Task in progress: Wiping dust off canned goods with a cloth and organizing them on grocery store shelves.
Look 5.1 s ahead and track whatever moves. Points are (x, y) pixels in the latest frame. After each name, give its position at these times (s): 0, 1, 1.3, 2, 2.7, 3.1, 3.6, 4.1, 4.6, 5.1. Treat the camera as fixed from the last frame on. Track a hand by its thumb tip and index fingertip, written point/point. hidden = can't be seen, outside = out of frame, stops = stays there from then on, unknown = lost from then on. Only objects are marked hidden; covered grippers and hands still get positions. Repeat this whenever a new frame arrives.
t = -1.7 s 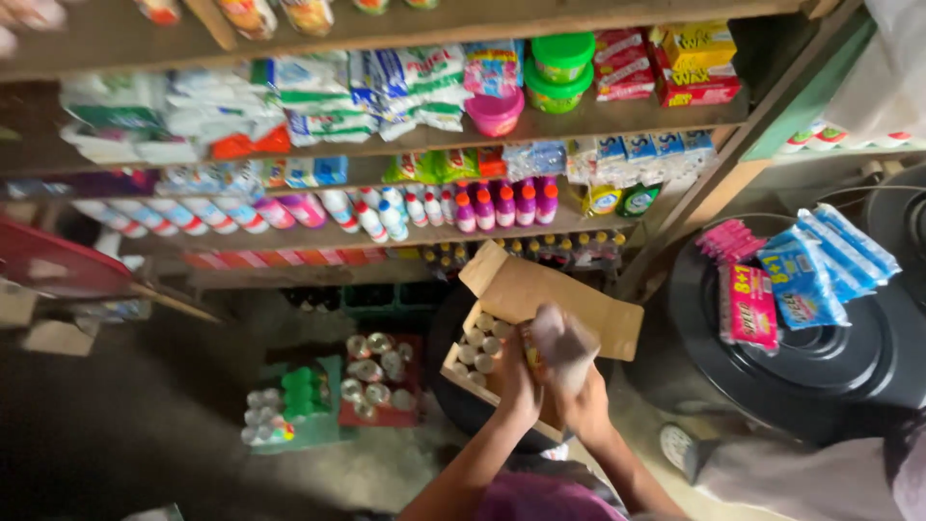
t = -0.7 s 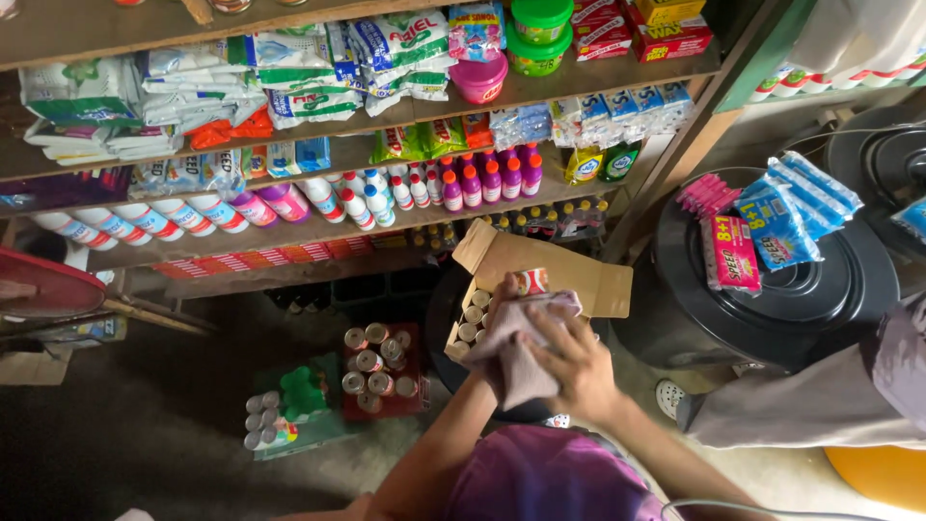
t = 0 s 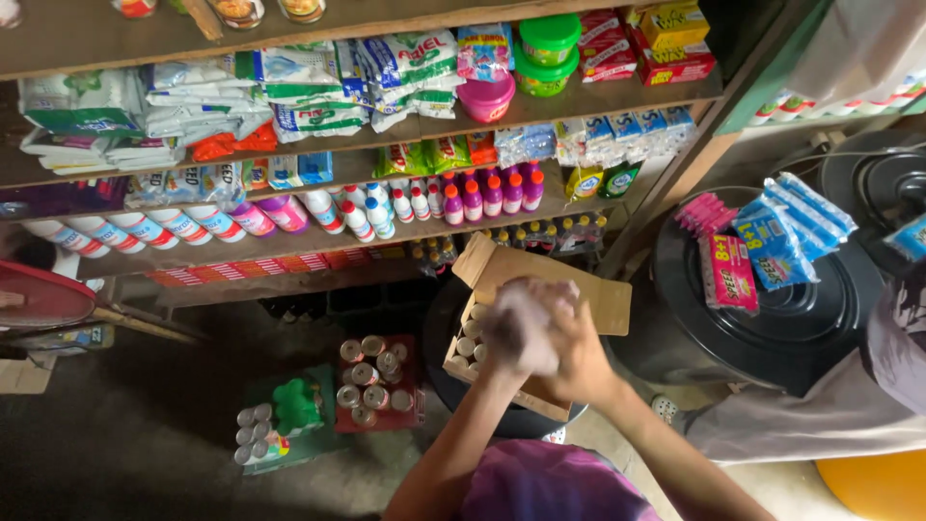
grey-brown cloth: (521, 327) (561, 285) (531, 310) (506, 350) (490, 358) (493, 360) (546, 315) (558, 278) (529, 277) (534, 288)
red and yellow Lucky 7 can: hidden (531, 310) hidden hidden (498, 301) (500, 305) (512, 325) (527, 319) (538, 335) (528, 329)
left hand: (511, 291)/(532, 287) (507, 283)/(532, 276) (500, 288)/(524, 282) (503, 294)/(521, 286) (498, 306)/(509, 298) (506, 312)/(512, 305) (487, 293)/(504, 293) (509, 299)/(511, 298) (549, 347)/(536, 312) (543, 347)/(520, 313)
right hand: (527, 353)/(515, 317) (543, 326)/(545, 279) (544, 343)/(540, 292) (513, 376)/(505, 334) (503, 385)/(493, 343) (505, 376)/(498, 346) (541, 340)/(539, 314) (543, 308)/(543, 314) (537, 286)/(537, 286) (554, 301)/(527, 309)

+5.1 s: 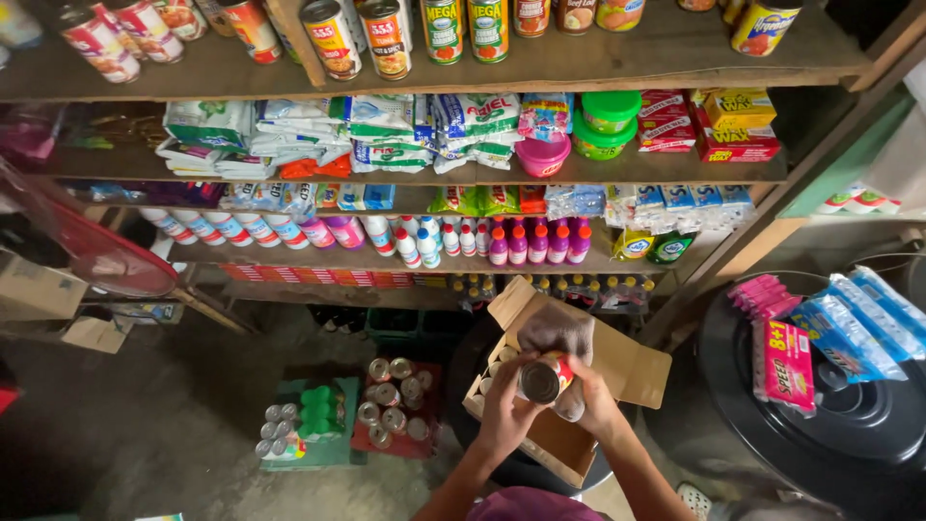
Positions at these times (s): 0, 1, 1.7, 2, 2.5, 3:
grey-brown cloth: (558, 339) (563, 344) (579, 356) (564, 367) (610, 354) (624, 318)
red and yellow Lucky 7 can: (544, 378) (535, 383) (563, 409) (555, 406) (566, 355) (573, 318)
left hand: (556, 398)/(539, 360) (526, 377)/(542, 353) (544, 392)/(567, 383) (537, 384)/(560, 374) (555, 351)/(560, 335) (602, 349)/(564, 307)
right hand: (577, 355)/(549, 359) (552, 369)/(560, 341) (571, 374)/(565, 360) (556, 382)/(559, 342) (594, 372)/(583, 371) (643, 300)/(584, 325)

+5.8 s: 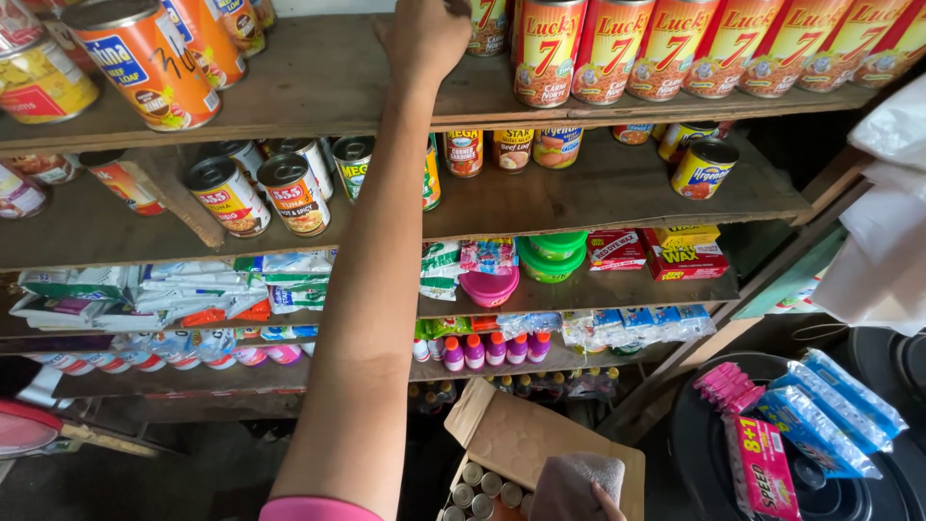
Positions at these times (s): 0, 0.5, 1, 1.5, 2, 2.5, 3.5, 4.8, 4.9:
grey-brown cloth: hidden hidden (585, 494) outside outside outside outside outside outside

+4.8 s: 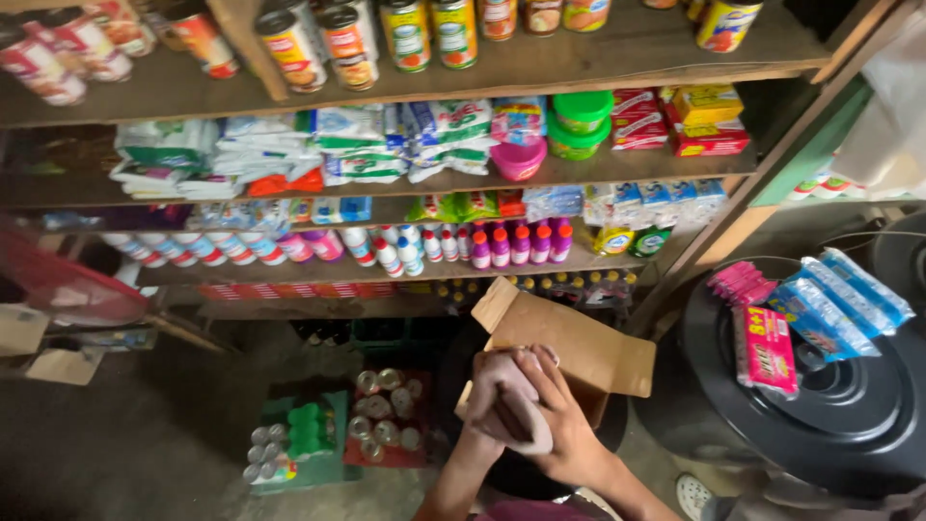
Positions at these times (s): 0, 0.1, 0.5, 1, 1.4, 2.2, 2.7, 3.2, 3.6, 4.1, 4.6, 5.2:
grey-brown cloth: (506, 398) (495, 384) (441, 346) (511, 308) (500, 328) (487, 330) (518, 302) (542, 282) (546, 304) (548, 295) (562, 297) (526, 309)
red and yellow Lucky 7 can: hidden hidden (432, 373) (461, 350) (462, 351) (466, 338) (468, 330) (497, 321) (508, 343) (516, 331) (513, 350) (479, 324)
left hand: (535, 388)/(527, 395) (501, 399)/(505, 384) (435, 324)/(452, 320) (441, 315)/(467, 319) (442, 328)/(475, 329) (479, 328)/(496, 336) (464, 311)/(475, 312) (483, 313)/(487, 301) (526, 361)/(512, 315) (514, 363)/(480, 329) (525, 376)/(491, 333) (481, 327)/(514, 365)
right hand: (513, 436)/(502, 389) (485, 428)/(502, 343) (425, 384)/(440, 303) (492, 346)/(494, 331) (475, 362)/(490, 314) (486, 357)/(497, 299) (500, 341)/(502, 326) (534, 310)/(536, 298) (560, 322)/(548, 321) (569, 296)/(533, 304) (578, 328)/(543, 310) (545, 332)/(520, 350)

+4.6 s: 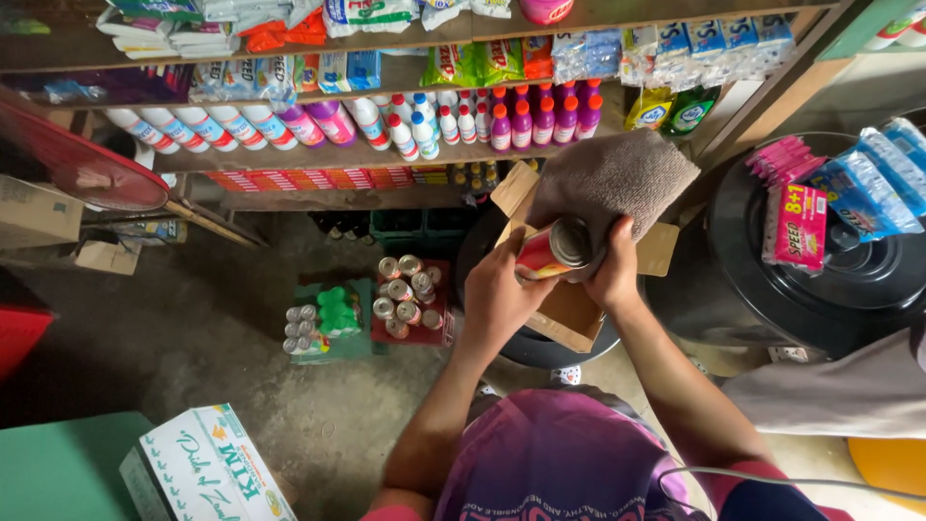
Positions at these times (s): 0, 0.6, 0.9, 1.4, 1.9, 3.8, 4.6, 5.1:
grey-brown cloth: (611, 185) (565, 200) (562, 214) (562, 226) (573, 231) hidden hidden (630, 207)
red and yellow Lucky 7 can: (554, 249) (514, 221) (500, 217) (477, 222) (488, 233) outside outside hidden
left hand: (564, 275)/(527, 230) (515, 224)/(551, 263) (525, 234)/(494, 218) (457, 238)/(475, 217) (468, 253)/(483, 225) outside outside (612, 126)/(602, 116)
right hand: (629, 221)/(585, 201) (588, 226)/(556, 246) (589, 223)/(564, 203) (615, 230)/(566, 212) (628, 239)/(572, 221) unknown

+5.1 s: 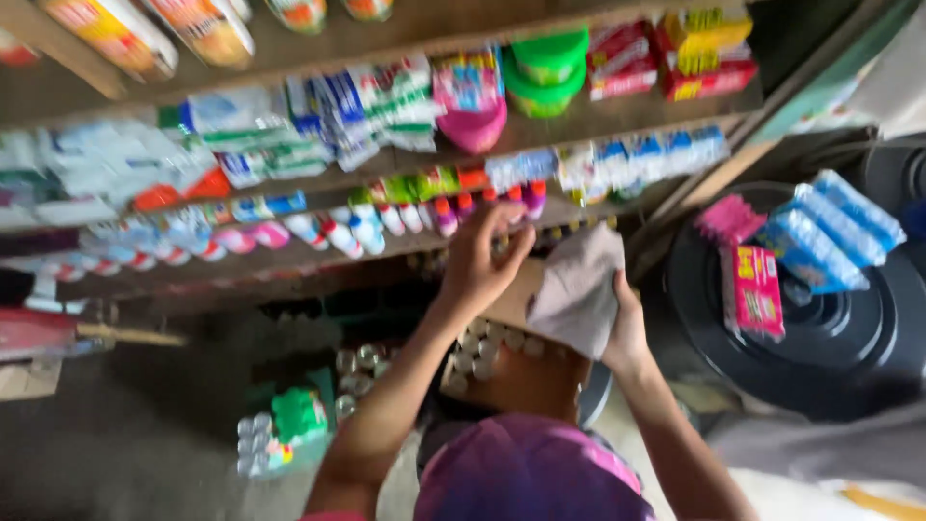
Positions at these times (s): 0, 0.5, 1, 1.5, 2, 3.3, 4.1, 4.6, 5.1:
grey-brown cloth: (576, 289) (561, 325) (563, 432) (546, 435) (565, 464) (457, 400) (454, 359) (472, 310) (452, 290)
red and yellow Lucky 7 can: hidden hidden (453, 357) (453, 357) (452, 362) hidden (448, 319) (475, 325) (461, 317)
left hand: (535, 234)/(525, 223) (533, 328)/(515, 302) (557, 415)/(552, 404) (527, 383)/(523, 387) (468, 368)/(455, 355) (438, 359)/(446, 357) (430, 308)/(448, 312) (448, 294)/(463, 282) (437, 289)/(466, 279)
right hand: (622, 259)/(585, 264) (576, 335)/(604, 285) (578, 430)/(563, 401) (556, 426)/(548, 418) (576, 460)/(575, 455) (460, 430)/(442, 387) (467, 387)/(442, 355) (464, 347)/(461, 318) (454, 327)/(445, 293)

